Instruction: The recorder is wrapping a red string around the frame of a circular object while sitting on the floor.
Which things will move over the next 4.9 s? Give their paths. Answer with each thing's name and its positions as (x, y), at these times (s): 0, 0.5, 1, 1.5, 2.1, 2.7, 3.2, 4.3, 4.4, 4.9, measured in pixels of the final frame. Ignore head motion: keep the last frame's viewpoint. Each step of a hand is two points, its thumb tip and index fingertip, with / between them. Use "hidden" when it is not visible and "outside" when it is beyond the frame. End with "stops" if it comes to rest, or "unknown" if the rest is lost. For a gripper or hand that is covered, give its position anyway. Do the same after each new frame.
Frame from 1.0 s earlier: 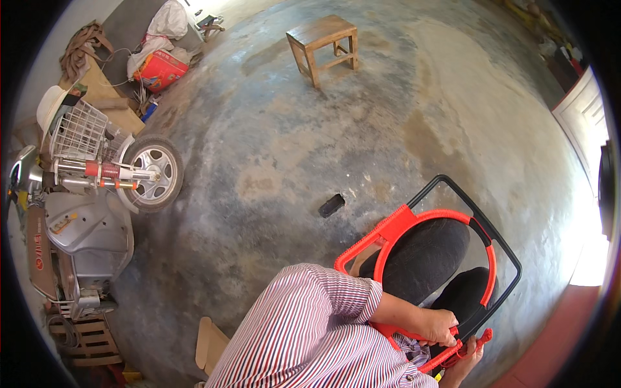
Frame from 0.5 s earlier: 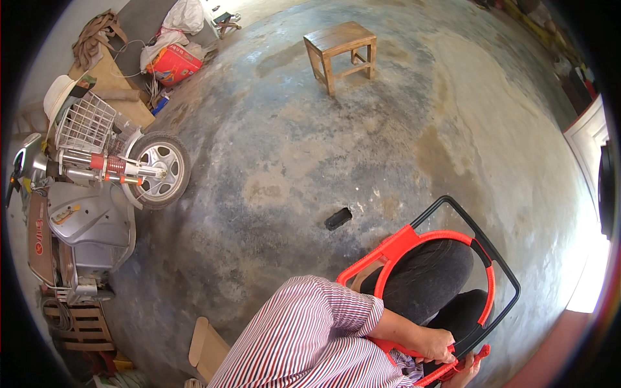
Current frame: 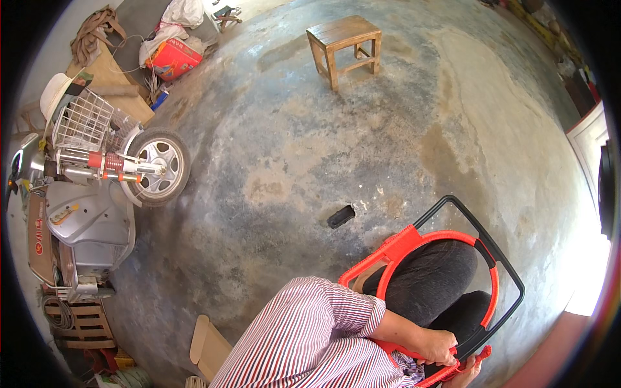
red and black frame with circular ring: (436, 291) (436, 290) (435, 290) (432, 293) (433, 296) (433, 298) (429, 299) (442, 302) stops
bundle of red string: (472, 361) (473, 360) (471, 360) (466, 363) (462, 362) (464, 366) (484, 383) (445, 371) (445, 371) (438, 371)
left hand: (453, 362)/(439, 361) (454, 361)/(439, 360) (454, 362)/(439, 360) (450, 364)/(434, 361) (453, 360)/(437, 359) (452, 359)/(436, 358) (448, 357)/(433, 355) (442, 352)/(428, 354) (442, 352)/(427, 354) (437, 351)/(422, 357)
right hand: (470, 348)/(483, 339) (470, 350)/(484, 341) (471, 354)/(485, 344) (470, 353)/(468, 358) (467, 351)/(465, 356) (466, 361)/(478, 348) (489, 378)/(500, 366) (448, 361)/(442, 365) (449, 362)/(443, 365) (437, 364)/(435, 366)

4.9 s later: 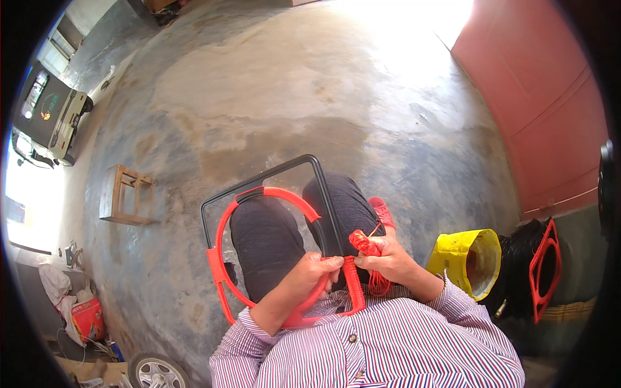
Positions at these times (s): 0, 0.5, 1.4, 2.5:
bundle of red string: (372, 260) (384, 240) (399, 224) (318, 280)
left hand: (339, 259)/(335, 277) (339, 249)/(342, 261) (333, 248)/(336, 256) (328, 269)/(328, 253)
right hand: (357, 261)/(361, 263) (369, 237)/(365, 238) (394, 208)/(388, 200) (347, 262)/(343, 262)

